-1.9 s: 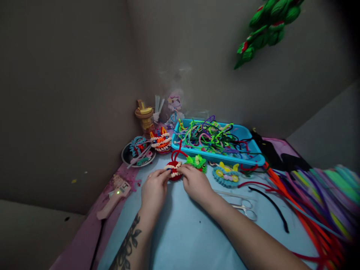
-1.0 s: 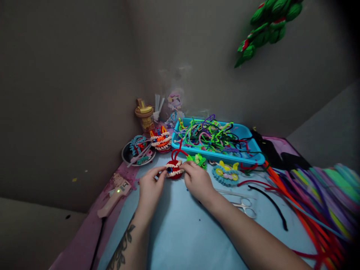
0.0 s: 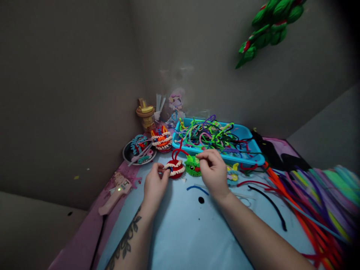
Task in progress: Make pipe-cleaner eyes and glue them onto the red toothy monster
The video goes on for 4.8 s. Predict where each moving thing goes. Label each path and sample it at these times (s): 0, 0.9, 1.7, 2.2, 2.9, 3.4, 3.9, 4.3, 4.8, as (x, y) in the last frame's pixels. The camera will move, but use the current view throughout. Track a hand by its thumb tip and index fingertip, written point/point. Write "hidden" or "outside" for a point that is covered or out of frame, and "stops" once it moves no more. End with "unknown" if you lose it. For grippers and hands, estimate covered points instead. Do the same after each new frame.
left hand: (168, 170)/(164, 168) (166, 166)/(161, 166) (168, 166)/(162, 166) (157, 165)/(155, 156) (156, 176)/(166, 171) (158, 177)/(169, 172) (160, 173)/(167, 173) (194, 192)/(197, 194) (202, 193)/(200, 194)
right hand: (205, 159)/(197, 160) (214, 155)/(206, 156) (217, 153)/(209, 153) (219, 152)/(212, 151) (183, 180)/(172, 171) (184, 182)/(172, 171) (203, 165)/(197, 166) (222, 200)/(217, 204) (208, 191)/(207, 193)

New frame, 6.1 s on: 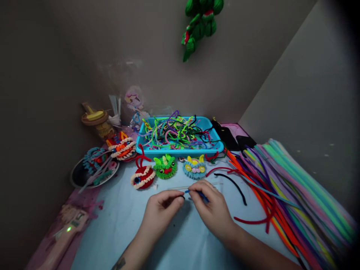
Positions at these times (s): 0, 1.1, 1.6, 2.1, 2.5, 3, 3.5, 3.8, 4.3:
short blue pipe cleaner: (196, 194) (182, 210) (189, 215) (191, 216) (191, 216) (188, 213) (185, 206) (183, 202) (180, 195)
left hand: (183, 199)/(185, 197) (181, 200)/(182, 196) (183, 202)/(178, 196) (182, 202)/(184, 198) (182, 202)/(184, 201) (193, 209)/(190, 203) (182, 200)/(184, 209) (180, 202)/(182, 205) (178, 200)/(176, 185)
right hand: (193, 191)/(189, 194) (187, 199)/(186, 203) (187, 199)/(186, 204) (189, 199)/(188, 203) (189, 199)/(186, 203) (189, 193)/(189, 198) (189, 193)/(190, 199) (190, 196)/(190, 203) (191, 194)/(191, 199)

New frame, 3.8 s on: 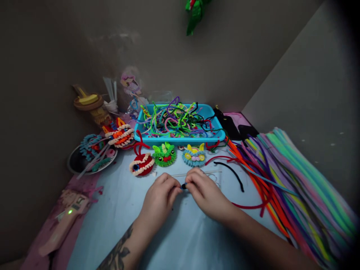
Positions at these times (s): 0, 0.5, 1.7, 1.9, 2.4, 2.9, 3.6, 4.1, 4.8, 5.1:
short blue pipe cleaner: (182, 188) (179, 181) (177, 178) (176, 177) (178, 179) (181, 183) (183, 186) (178, 180) (177, 180) (180, 182)
left hand: (179, 188)/(180, 191) (176, 186)/(175, 172) (181, 183)/(177, 190) (182, 183)/(177, 189) (179, 184)/(179, 191) (179, 186)/(182, 191) (184, 191)/(181, 199) (180, 184)/(178, 192) (179, 184)/(179, 194) (180, 187)/(181, 194)
right hand: (189, 183)/(189, 189) (189, 180)/(190, 185) (187, 183)/(184, 180) (186, 184)/(185, 184) (187, 183)/(190, 190) (188, 188)/(189, 195) (188, 192)/(188, 194) (185, 187)/(182, 181) (186, 189)/(183, 185) (188, 183)/(188, 189)

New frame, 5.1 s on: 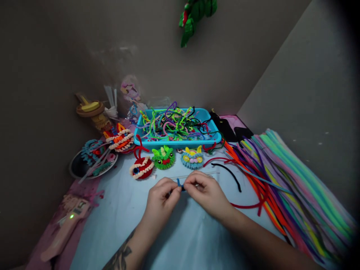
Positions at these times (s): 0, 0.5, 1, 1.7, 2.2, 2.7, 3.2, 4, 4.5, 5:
left hand: (179, 188)/(180, 196) (179, 187)/(181, 193) (182, 186)/(182, 192) (179, 183)/(179, 190) (180, 184)/(181, 187) (179, 184)/(179, 190) (180, 186)/(182, 188) (180, 189)/(181, 195) (181, 189)/(183, 190) (177, 184)/(178, 189)
right hand: (186, 184)/(187, 190) (186, 184)/(186, 189) (184, 182)/(186, 185) (184, 186)/(182, 185) (184, 186)/(182, 187) (184, 184)/(184, 179) (184, 186)/(186, 188) (186, 187)/(187, 189) (186, 188)/(188, 190) (185, 186)/(185, 186)

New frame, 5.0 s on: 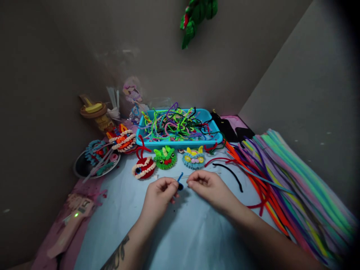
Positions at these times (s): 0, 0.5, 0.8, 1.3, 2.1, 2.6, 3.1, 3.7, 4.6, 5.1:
short blue pipe cleaner: (179, 178) (182, 179) (178, 178) (175, 175) (170, 173) (186, 182) (185, 180) (170, 174) (174, 182) (173, 178)
small black pipe-cleaner coil: (180, 187) (182, 186) (178, 185) (177, 181) (172, 178) (185, 189) (183, 184) (167, 178) (172, 186) (170, 179)
metal scissors: (212, 179) (212, 179) (212, 179) (205, 185) (195, 179) (192, 187) (197, 180) (184, 202) stops
left hand: (179, 184)/(179, 188) (181, 183)/(181, 188) (177, 182)/(176, 187) (178, 179)/(177, 182) (170, 175)/(171, 179) (184, 188)/(184, 193) (185, 186)/(184, 190) (167, 180)/(164, 185) (173, 188)/(169, 191) (170, 182)/(169, 176)
right hand: (186, 186)/(187, 186) (183, 188)/(186, 191) (200, 183)/(197, 185) (219, 182)/(212, 183) (207, 178)/(205, 181) (184, 190)/(190, 188) (187, 183)/(192, 180) (186, 223)/(184, 214) (190, 226)/(184, 219) (189, 219)/(186, 217)

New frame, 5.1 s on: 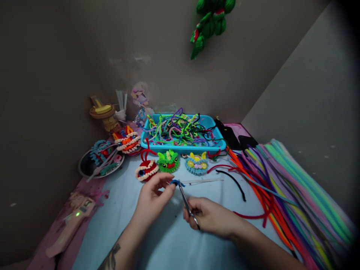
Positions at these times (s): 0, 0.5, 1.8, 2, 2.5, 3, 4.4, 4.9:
short blue pipe cleaner: (177, 182) (178, 184) (176, 192) (177, 190) (174, 185) (182, 193) (181, 192) (178, 189)
metal scissors: (187, 205) (186, 207) (190, 211) (190, 210) (190, 207) (195, 220) (195, 215) (192, 212)
left hand: (175, 185)/(173, 180) (174, 185)/(174, 188) (175, 192)/(175, 195) (175, 192)/(175, 195) (174, 190)/(174, 194) (179, 197)/(179, 202) (180, 198)/(179, 203) (177, 194)/(177, 199)
right hand: (192, 225)/(189, 222) (189, 227)/(188, 223) (196, 235)/(193, 230) (195, 231)/(195, 230) (194, 226)/(197, 227) (203, 252)/(182, 222) (204, 245)/(193, 231) (199, 238)/(193, 226)

